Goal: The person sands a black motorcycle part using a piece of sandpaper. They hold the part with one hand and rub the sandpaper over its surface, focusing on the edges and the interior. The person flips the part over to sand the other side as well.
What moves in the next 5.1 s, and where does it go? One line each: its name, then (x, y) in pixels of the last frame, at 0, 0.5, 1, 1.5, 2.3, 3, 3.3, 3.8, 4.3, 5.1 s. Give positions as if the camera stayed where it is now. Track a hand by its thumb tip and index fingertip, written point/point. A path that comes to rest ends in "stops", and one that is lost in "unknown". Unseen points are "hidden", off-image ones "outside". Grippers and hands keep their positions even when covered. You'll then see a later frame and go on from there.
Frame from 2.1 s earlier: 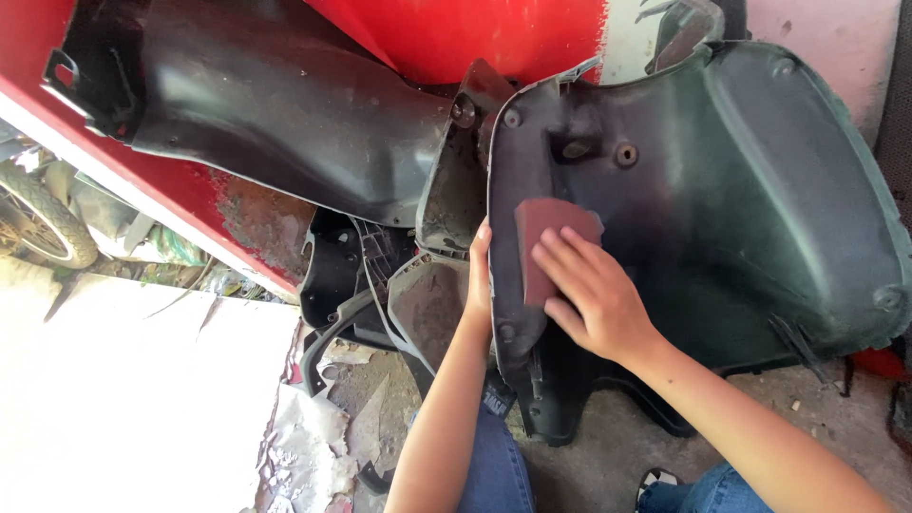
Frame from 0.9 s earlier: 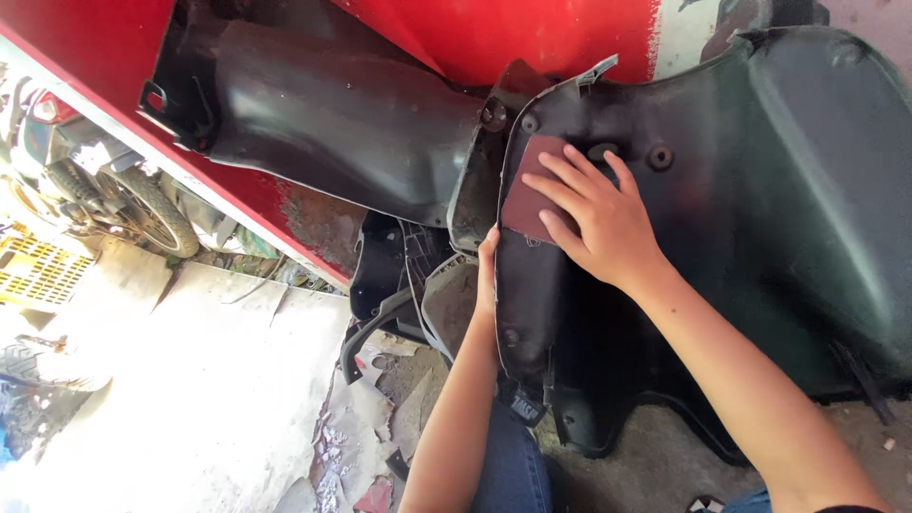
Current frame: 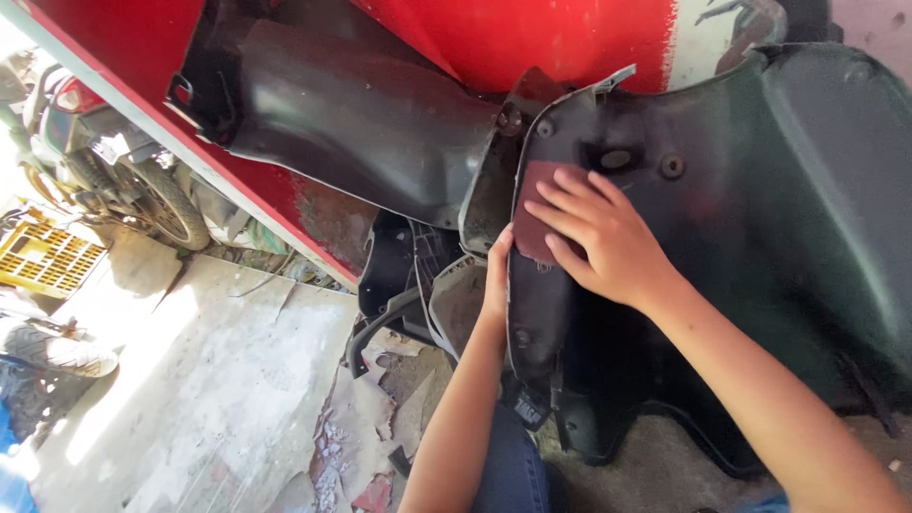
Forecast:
reddish-brown sandpaper sheet: (553, 214) (552, 306) (561, 281) (547, 314) (566, 284) (640, 246) (603, 248) (601, 221) (579, 220) (588, 219)
large black motorcycle leg shield panel: (724, 254) (720, 256) (715, 250) (713, 253) (710, 250) (715, 254) (721, 246) (714, 257) (710, 259) (709, 268)
left hand: (505, 232)/(539, 223) (501, 232)/(530, 215) (496, 229)/(533, 220) (495, 230)/(535, 223) (494, 232)/(525, 210) (490, 229)/(526, 216) (481, 227)/(528, 228) (467, 229)/(512, 214) stops
right hand: (551, 236)/(533, 202) (555, 338)/(526, 310) (569, 309)/(544, 282) (564, 331)/(534, 313) (570, 309)/(576, 262) (608, 270)/(624, 229) (579, 279)/(589, 233) (585, 242)/(603, 202) (562, 255)/(596, 195) (559, 250)/(606, 199)

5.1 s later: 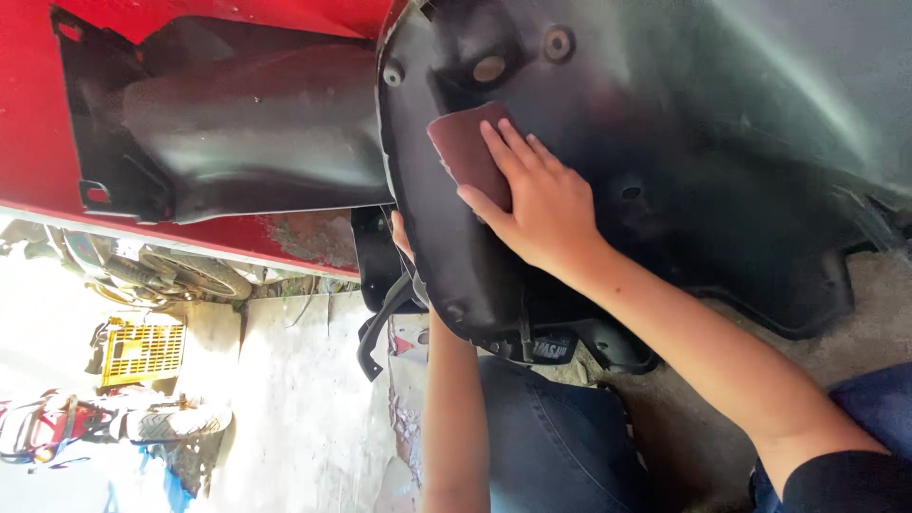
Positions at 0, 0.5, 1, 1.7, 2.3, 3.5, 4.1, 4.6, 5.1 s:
reddish-brown sandpaper sheet: (477, 157) (474, 171) (469, 134) (474, 145) (456, 201) (475, 138) (470, 127) (449, 151) (450, 151)
left hand: (394, 216)/(432, 175) (403, 213)/(439, 175) (407, 214)/(451, 180) (408, 211)/(449, 177) (404, 208)/(448, 173) (404, 212)/(434, 170) (404, 213)/(440, 173) stops
right hand: (459, 202)/(491, 126) (471, 207)/(485, 137) (466, 196)/(476, 113) (472, 197)/(483, 121) (475, 251)/(480, 166) (495, 161)/(503, 107) (476, 174)/(491, 106) (466, 185)/(479, 114) (460, 200)/(469, 109)

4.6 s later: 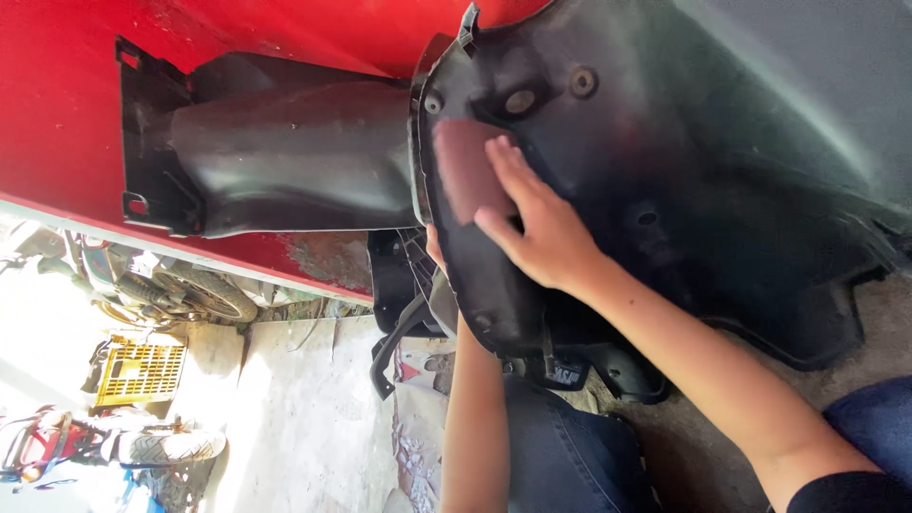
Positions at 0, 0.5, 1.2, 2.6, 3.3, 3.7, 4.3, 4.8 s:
reddish-brown sandpaper sheet: (475, 171) (475, 171) (473, 192) (473, 175) (479, 237) (491, 234) (503, 239) (503, 234)
left hand: (428, 227)/(457, 188) (428, 230)/(462, 191) (420, 223)/(453, 181) (446, 245)/(421, 216) (418, 264)/(414, 195) (422, 277)/(416, 193) stops
right hand: (489, 203)/(503, 139) (483, 217)/(495, 133) (473, 250)/(490, 161) (463, 234)/(486, 142) (495, 293)/(502, 204) (509, 292)/(516, 203) (521, 280)/(530, 201) (516, 250)/(514, 212)

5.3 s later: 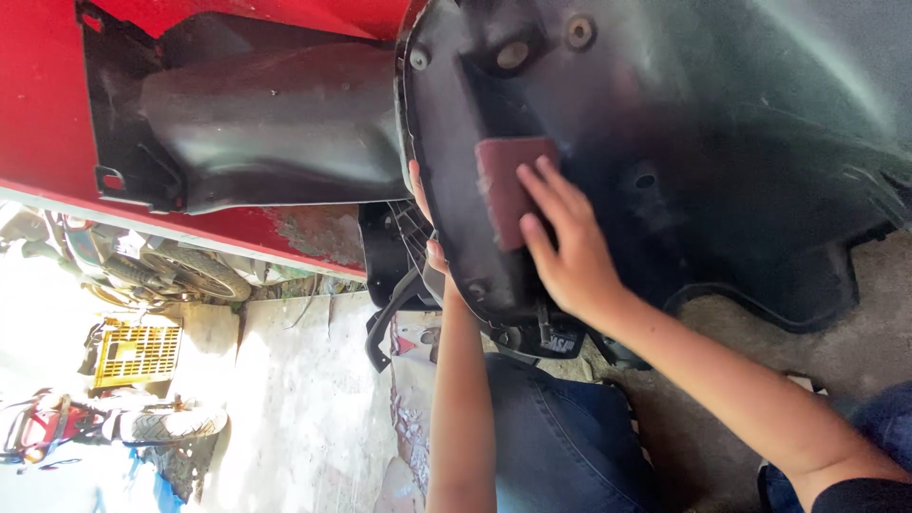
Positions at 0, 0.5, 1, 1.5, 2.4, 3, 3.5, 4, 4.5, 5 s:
reddish-brown sandpaper sheet: (517, 191) (499, 230) (553, 194) (512, 234) (510, 266) (514, 277) (533, 239) (552, 216) (499, 245) (521, 217)
right hand: (525, 216)/(530, 165) (505, 274)/(511, 214) (542, 227)/(547, 179) (523, 270)/(527, 219) (531, 301)/(524, 253) (535, 311)/(529, 262) (538, 277)/(540, 239) (555, 249)/(563, 208) (526, 275)/(522, 232) (534, 262)/(531, 214)

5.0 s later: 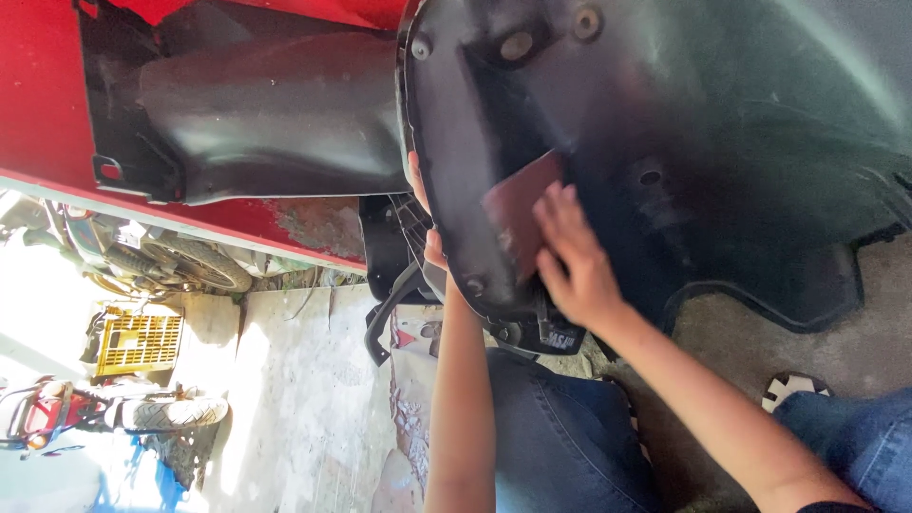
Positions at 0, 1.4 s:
reddish-brown sandpaper sheet: (524, 214) (590, 125)
right hand: (537, 260)/(535, 211) (566, 192)/(580, 110)

